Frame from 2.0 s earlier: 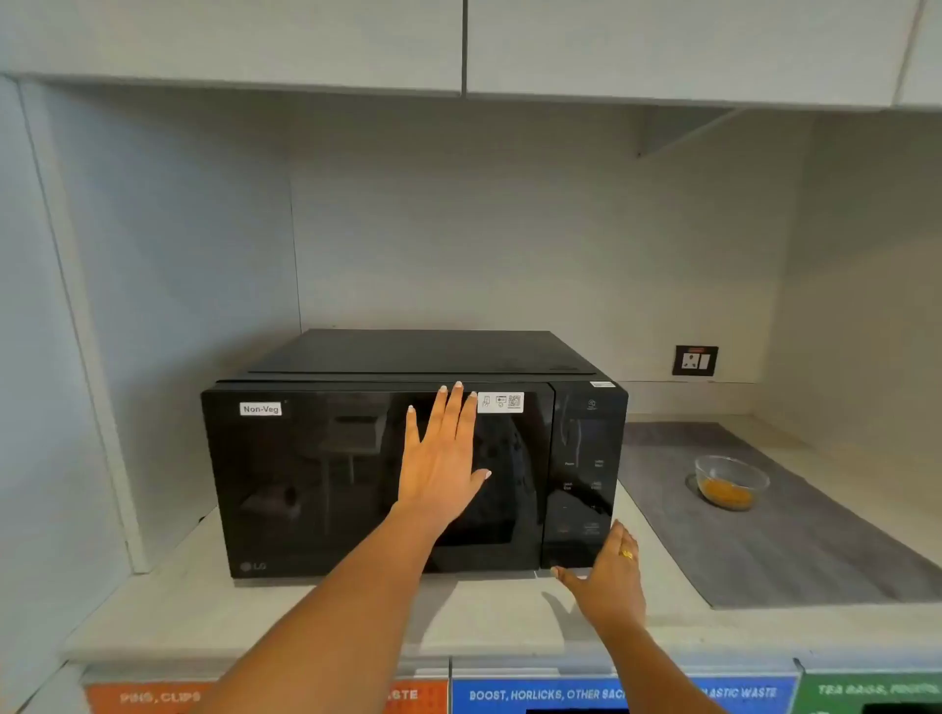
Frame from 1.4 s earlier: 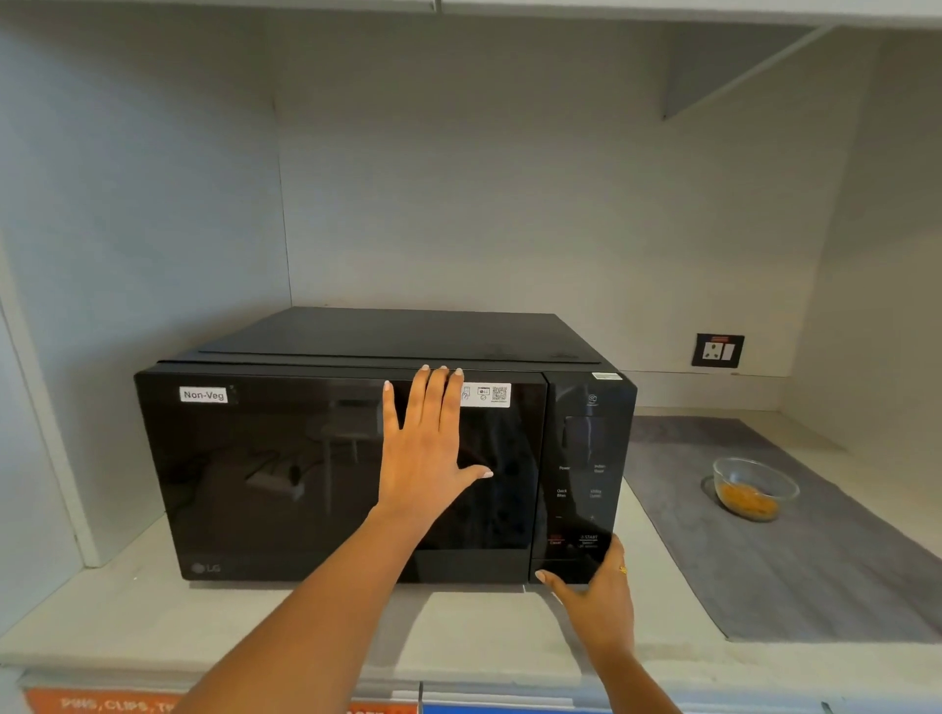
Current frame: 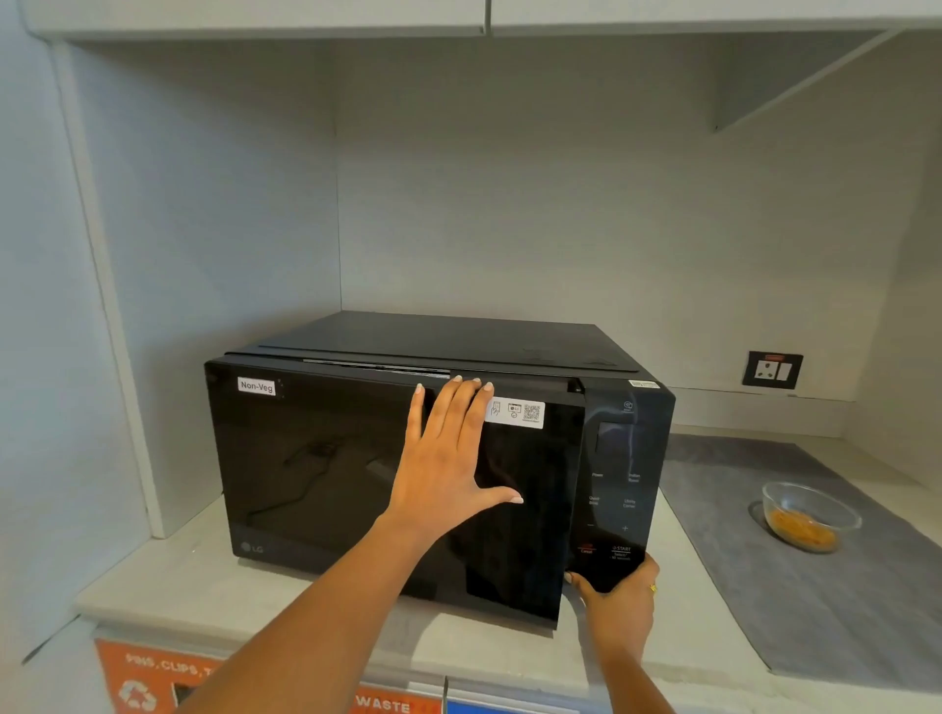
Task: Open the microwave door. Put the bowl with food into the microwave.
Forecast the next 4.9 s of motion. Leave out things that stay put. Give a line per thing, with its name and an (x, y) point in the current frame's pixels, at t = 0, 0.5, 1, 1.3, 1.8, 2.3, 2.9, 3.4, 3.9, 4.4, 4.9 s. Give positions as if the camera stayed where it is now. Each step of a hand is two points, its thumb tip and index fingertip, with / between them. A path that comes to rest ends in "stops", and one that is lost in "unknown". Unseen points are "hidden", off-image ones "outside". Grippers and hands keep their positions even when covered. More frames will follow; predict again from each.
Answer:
black microwave door: (383, 489) (377, 512) (327, 554) (253, 626) outside outside outside outside outside outside (119, 553)
left hand: (524, 498)/(477, 393) (511, 499)/(465, 409) (426, 533)/(408, 447) (299, 591)/(317, 470) outside outside outside outside outside (92, 643)/(65, 508) (550, 675)/(513, 603)
right hand: (569, 575)/(625, 552) (579, 590)/(626, 582) (488, 596)/(460, 624) (412, 713)/outside outside outside outside outside outside outside (599, 704)/(607, 644)

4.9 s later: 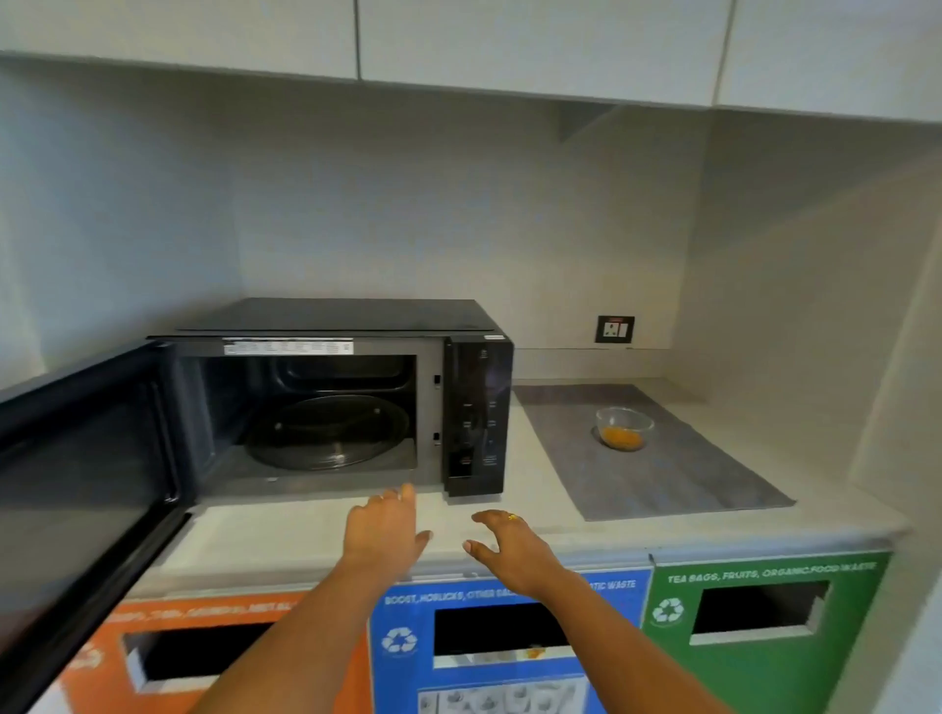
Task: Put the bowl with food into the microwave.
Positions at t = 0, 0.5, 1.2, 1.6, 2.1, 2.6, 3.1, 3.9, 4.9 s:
glass bowl with orange food: (624, 428) (624, 428) (625, 426) (623, 426) (625, 426) (619, 444) (607, 460) (515, 491) (302, 498)
left hand: (433, 528)/(408, 493) (600, 494)/(580, 469) (620, 447)/(595, 416) (636, 445)/(613, 419) (634, 454)/(611, 421) (633, 468)/(593, 430) (626, 490)/(583, 442) (526, 533)/(488, 463) (288, 526)/(275, 471)
right hand: (464, 538)/(473, 510) (599, 482)/(603, 468) (635, 447)/(644, 423) (628, 440)/(639, 421) (621, 441)/(637, 436) (621, 463)/(638, 454) (609, 481)/(623, 472) (505, 524)/(552, 468) (299, 534)/(356, 460)

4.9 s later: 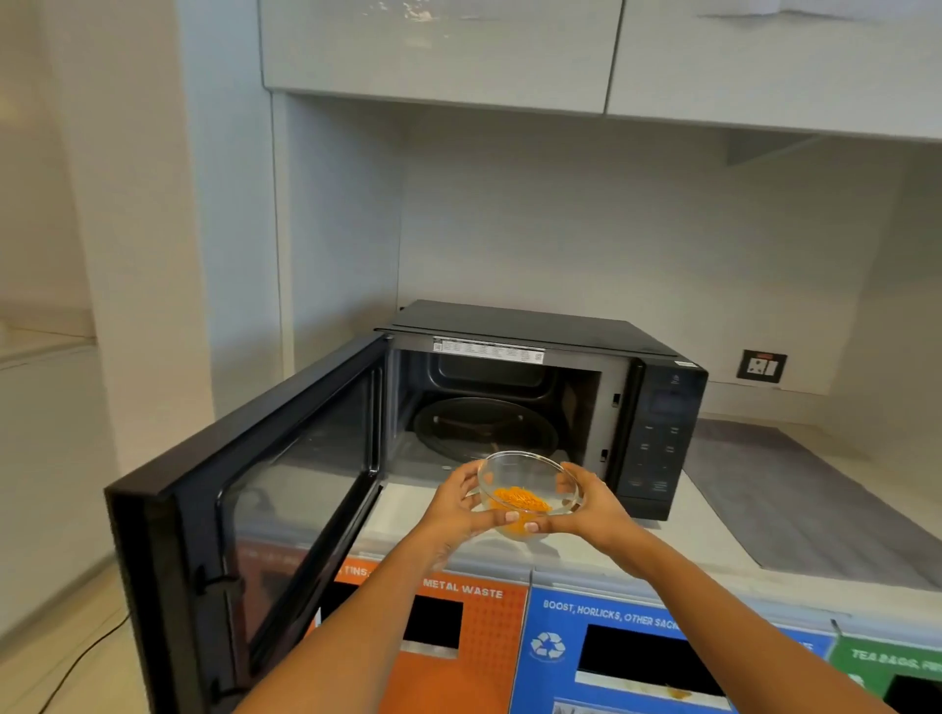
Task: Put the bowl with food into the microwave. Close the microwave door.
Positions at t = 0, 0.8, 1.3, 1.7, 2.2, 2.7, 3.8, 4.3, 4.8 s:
black microwave door: (287, 515) (287, 515) (287, 515) (287, 515) (287, 515) (287, 515) (287, 515) (293, 502) (361, 523)
glass bowl with orange food: (521, 493) (498, 447) (492, 419) (490, 411) (486, 407) (488, 406) (493, 412) stops
left hand: (515, 516)/(492, 463) (496, 460)/(476, 426) (493, 430)/(477, 405) (492, 421)/(479, 399) (485, 418)/(479, 398) (487, 416)/(469, 398) (461, 396)/(444, 347) (383, 405)/(332, 373) (451, 397)/(392, 362)
right hand: (525, 526)/(555, 465) (495, 465)/(525, 424) (490, 438)/(500, 415) (487, 431)/(494, 409) (482, 426)/(486, 402) (482, 428)/(489, 402) (362, 582)/(372, 512) unknown

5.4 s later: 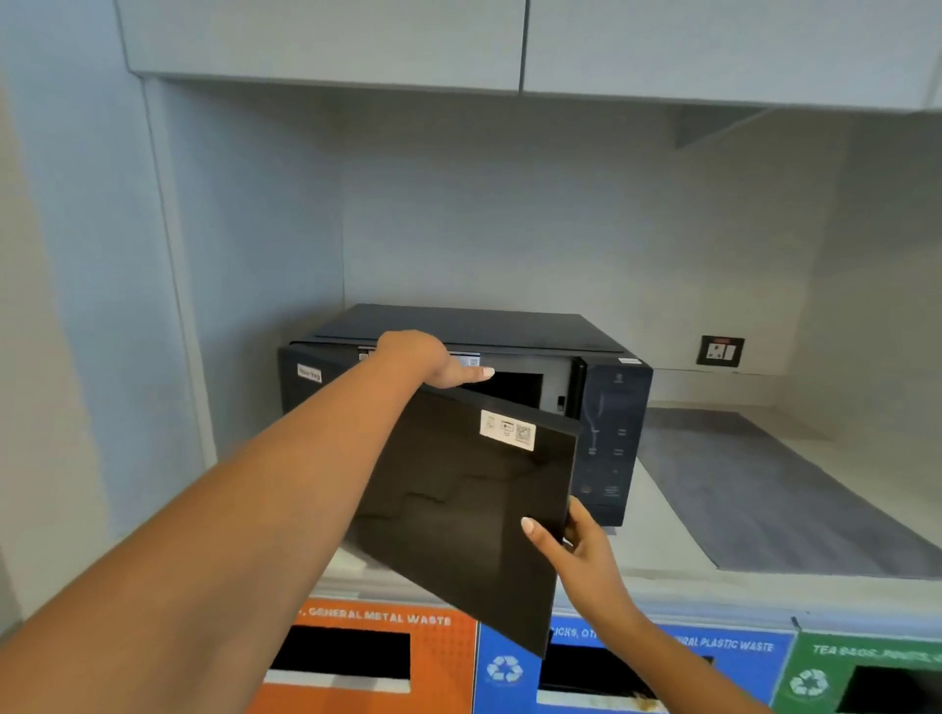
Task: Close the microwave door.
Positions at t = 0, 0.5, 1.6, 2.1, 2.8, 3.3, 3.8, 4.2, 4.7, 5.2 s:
black microwave door: (419, 486) (425, 465) (428, 458) (424, 457) (415, 459) (413, 461) (417, 459) stops
left hand: (494, 376)/(427, 361) (519, 400)/(442, 378) (510, 397)/(440, 373) (487, 389)/(428, 363) (507, 408)/(486, 328) stops
right hand: (522, 519)/(530, 496) (556, 471)/(575, 460) (557, 446)/(577, 439) (558, 444)/(578, 444) (558, 440)/(646, 410) (558, 430)/(645, 397) stops

